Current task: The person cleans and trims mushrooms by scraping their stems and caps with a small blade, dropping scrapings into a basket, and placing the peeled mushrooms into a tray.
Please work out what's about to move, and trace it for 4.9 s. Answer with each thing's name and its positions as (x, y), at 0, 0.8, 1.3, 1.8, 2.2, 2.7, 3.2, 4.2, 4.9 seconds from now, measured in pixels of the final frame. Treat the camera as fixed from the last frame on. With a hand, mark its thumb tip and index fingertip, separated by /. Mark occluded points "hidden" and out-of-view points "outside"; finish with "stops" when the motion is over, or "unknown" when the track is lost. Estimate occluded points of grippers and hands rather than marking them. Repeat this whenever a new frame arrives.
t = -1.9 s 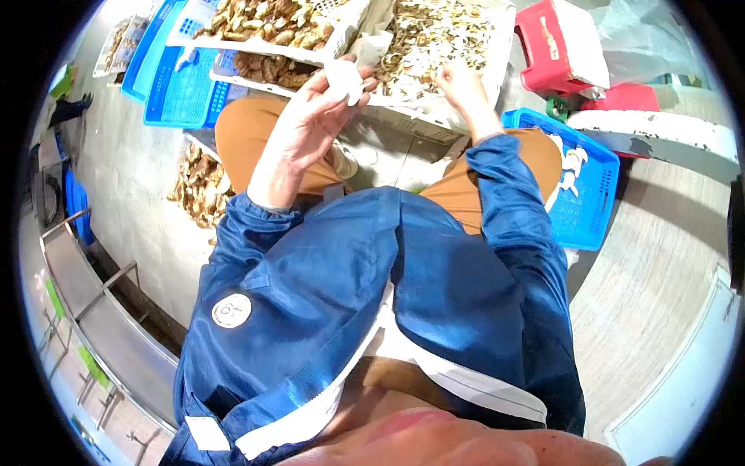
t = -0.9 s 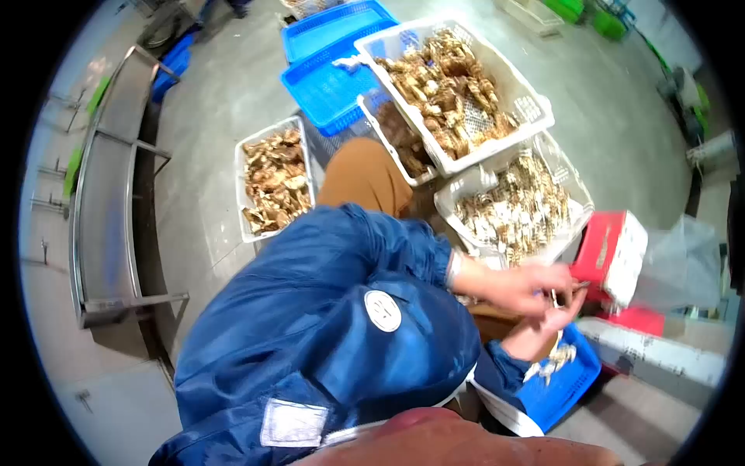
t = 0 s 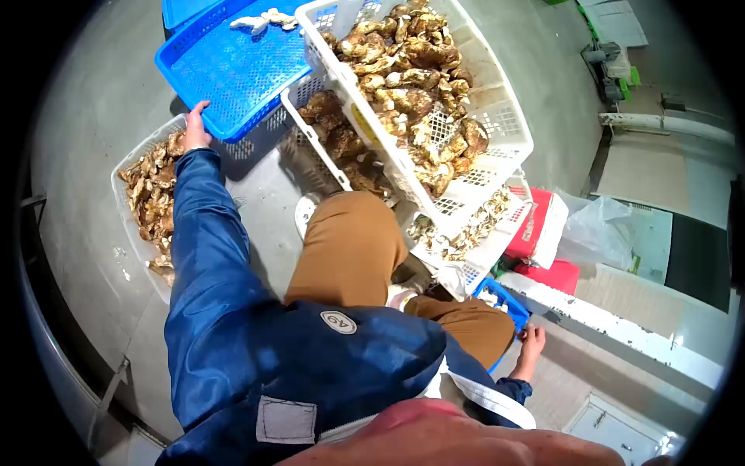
small metal blade: hidden (522, 284) (480, 320) (528, 416) (511, 415) hidden hidden (492, 437) hidden
blue perforated plastic tray: (239, 61) (97, 128) (274, 368) (514, 426) (555, 426) (525, 424) (517, 441) (509, 460) (417, 445)
pile of peeled white mushrooms: (265, 21) (212, 5) (470, 159) (536, 337) (528, 365) (498, 362) (480, 373) hidden (479, 348)
left hand: (207, 103)/(208, 101) (71, 296)/(61, 265) (144, 430)/(134, 401) outside outside/(595, 450) outside outside outside outside/(424, 443)
right hand: (532, 326)/(529, 330) (530, 281)/(525, 274) (491, 320)/(490, 313) (530, 416)/(528, 416) (510, 420)/(512, 413) (490, 391)/(493, 383) (510, 378)/(509, 378) (490, 440)/(492, 435) (391, 465)/(390, 465)

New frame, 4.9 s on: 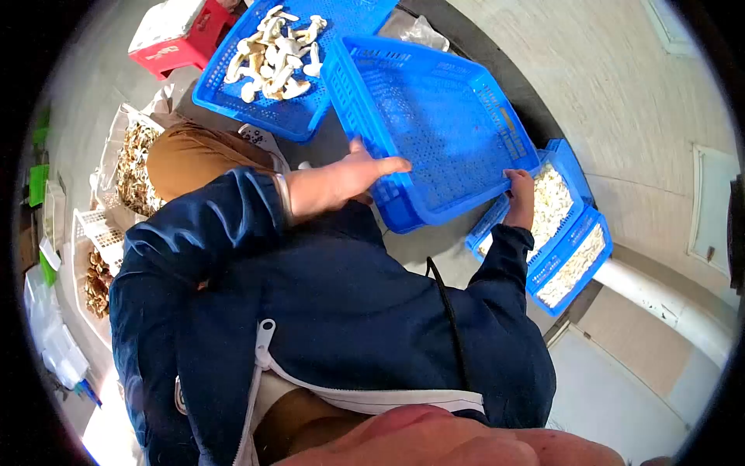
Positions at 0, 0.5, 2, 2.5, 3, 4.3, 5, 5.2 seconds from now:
small metal blade: hidden hidden hidden hidden (127, 77) hidden (112, 75) (136, 89)
blue perforated plastic tray: (436, 128) (425, 126) hidden hidden (277, 118) stops
white plastic basket with a red sticker: hidden hidden (138, 304) (132, 335) (133, 366) (94, 257) (84, 189) (90, 164)
crumpled white paper liner: hidden hidden (146, 319) (153, 357) (171, 404) (106, 333) (67, 222) (74, 188)
peeled white mushroom with a broad cap: (104, 232) (104, 232) (104, 232) (97, 230) (115, 94) hidden hidden hidden
left hand: (403, 167)/(364, 144) (120, 165)/(129, 147) (162, 309)/(165, 308) (173, 354)/(177, 350) (207, 401)/(208, 394) (148, 370)/(150, 362) (99, 288)/(98, 281) (97, 281)/(96, 271)
right hand: (506, 168)/(506, 170) (472, 167)/(476, 166) (96, 232)/(95, 227) (104, 227)/(105, 222) (120, 77)/(122, 77) (89, 151)/(91, 146) (112, 62)/(110, 64) (134, 90)/(139, 89)

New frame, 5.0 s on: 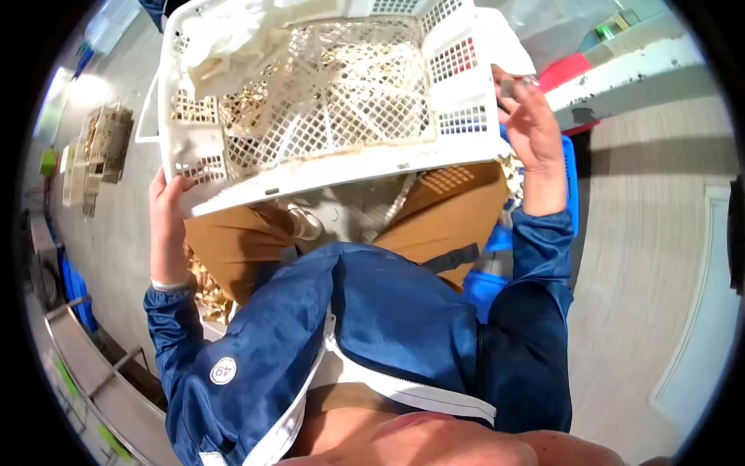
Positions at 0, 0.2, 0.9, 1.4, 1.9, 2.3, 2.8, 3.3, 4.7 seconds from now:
small metal blade: (508, 87) (485, 132) (371, 44) hidden hidden hidden hidden hidden hidden
white plastic basket with a red sticker: (324, 99) (398, 114) (266, 109) (157, 185) (101, 236) (122, 186) (143, 181) stops
crumpled white paper liner: (231, 47) (295, 64) (245, 120) (196, 156) (379, 3) (350, 77) (314, 75) (370, 101) (432, 121)
white basket full of brown mushrooms: (209, 294) (209, 294) (209, 294) (209, 294) (209, 294) (209, 294) (185, 270) (207, 276) (248, 268)
left hand: (178, 179)/(183, 163) (189, 181)/(196, 158) (171, 196)/(173, 168) (149, 240)/(145, 214) (125, 259)/(129, 255) (143, 204)/(147, 206) (210, 247)/(197, 254) (259, 265)/(260, 269) (241, 307)/(236, 304)
right hand: (530, 88)/(524, 80) (486, 133)/(483, 133) (363, 55)/(367, 52) (183, 140)/(189, 132) outside (411, 58)/(417, 67) (358, 54)/(361, 60) (404, 88)/(408, 94) (469, 107)/(471, 112)

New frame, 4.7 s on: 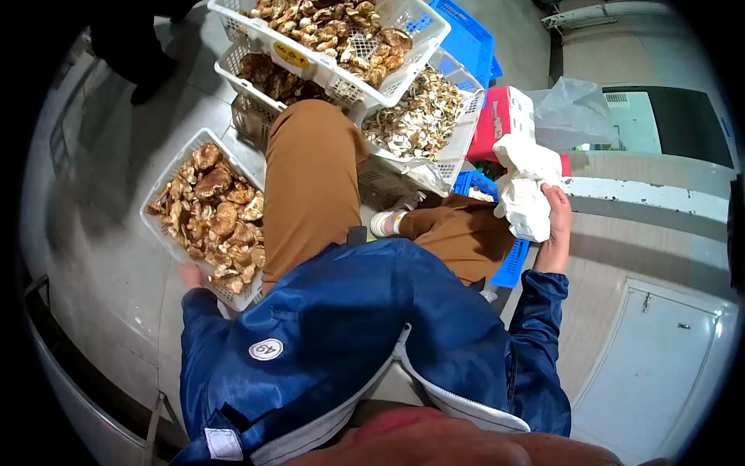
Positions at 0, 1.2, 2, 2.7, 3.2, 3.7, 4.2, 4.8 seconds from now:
small metal blade: hidden (538, 134) (490, 114) (490, 118) (501, 121) (509, 119) (482, 124) (482, 125)
crumpled white paper liner: (526, 184) (485, 152) stops
brown mushroom with a thick stem: hidden hidden (342, 32) (413, 41) (504, 117) (466, 113) (461, 112) (462, 121)
left hand: (192, 261)/(185, 256) (368, 37)/(364, 29) (339, 47)/(329, 28) (413, 31)/(399, 22) (493, 137)/(504, 112) (467, 104)/(463, 103) (465, 105)/(461, 97) (464, 119)/(460, 105)
right hand: (544, 185)/(543, 189) (543, 137)/(540, 136) (491, 114)/(488, 118) (491, 119)/(487, 121) (505, 124)/(499, 123) (508, 122)/(504, 125) (484, 128)/(482, 130) (483, 129)/(483, 128)

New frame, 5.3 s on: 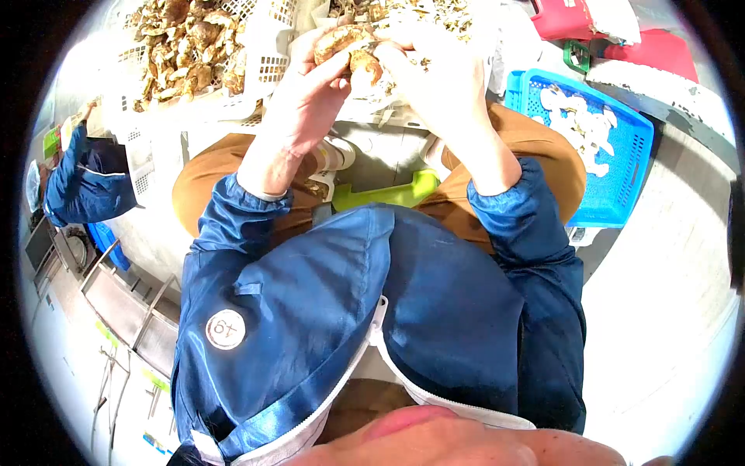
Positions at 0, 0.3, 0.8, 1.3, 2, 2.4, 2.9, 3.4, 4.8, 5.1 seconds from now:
small metal blade: (380, 47) (399, 40) (367, 51) (375, 46) (388, 43) (382, 47) (375, 50) (390, 35) (380, 68) (394, 53)
brown mushroom with a thick stem: (353, 54) (335, 67) (331, 64) (343, 60) (345, 63) (342, 67) (336, 68) (327, 76) (333, 86) (333, 90)
left hand: (338, 54)/(344, 23) (306, 57)/(338, 30) (320, 50)/(327, 26) (327, 50)/(330, 26) (330, 53)/(331, 27) (329, 54)/(332, 29) (322, 54)/(330, 26) (310, 58)/(334, 27) (319, 80)/(341, 41) (317, 72)/(343, 38)
right hand: (387, 52)/(389, 40) (400, 42)/(396, 40) (376, 59)/(387, 53) (384, 55)/(394, 48) (388, 54)/(394, 49) (388, 54)/(392, 52) (385, 55)/(386, 52) (407, 47)/(412, 44) (388, 78)/(388, 72) (399, 61)/(404, 60)

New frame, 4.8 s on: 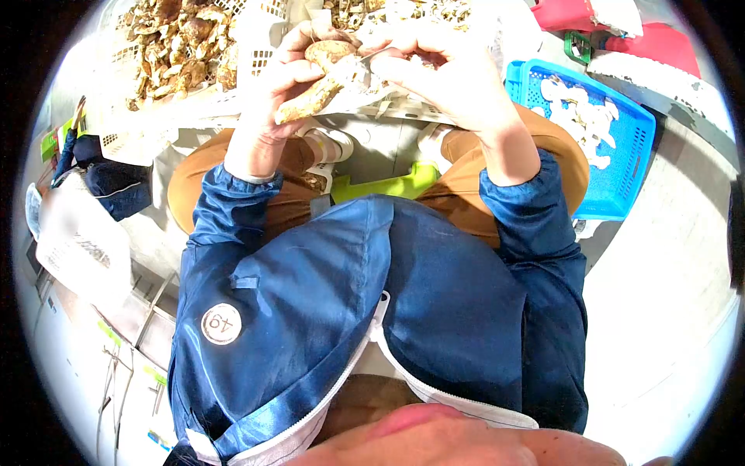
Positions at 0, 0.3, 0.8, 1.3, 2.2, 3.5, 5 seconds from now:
small metal blade: (371, 56) (386, 40) (373, 37) (370, 35) (365, 39) (358, 61) (367, 51)
brown mushroom with a thick stem: (324, 77) (323, 80) (327, 54) (351, 55) (358, 64) (333, 70) (347, 59)
left hand: (308, 71)/(331, 30) (306, 63)/(333, 28) (307, 40)/(325, 22) (335, 49)/(338, 20) (338, 47)/(347, 24) (326, 57)/(343, 33) (343, 57)/(355, 41)
right hand: (379, 67)/(379, 61) (391, 48)/(397, 48) (377, 48)/(383, 46) (377, 47)/(384, 39) (376, 48)/(379, 39) (370, 64)/(378, 57) (378, 57)/(373, 45)

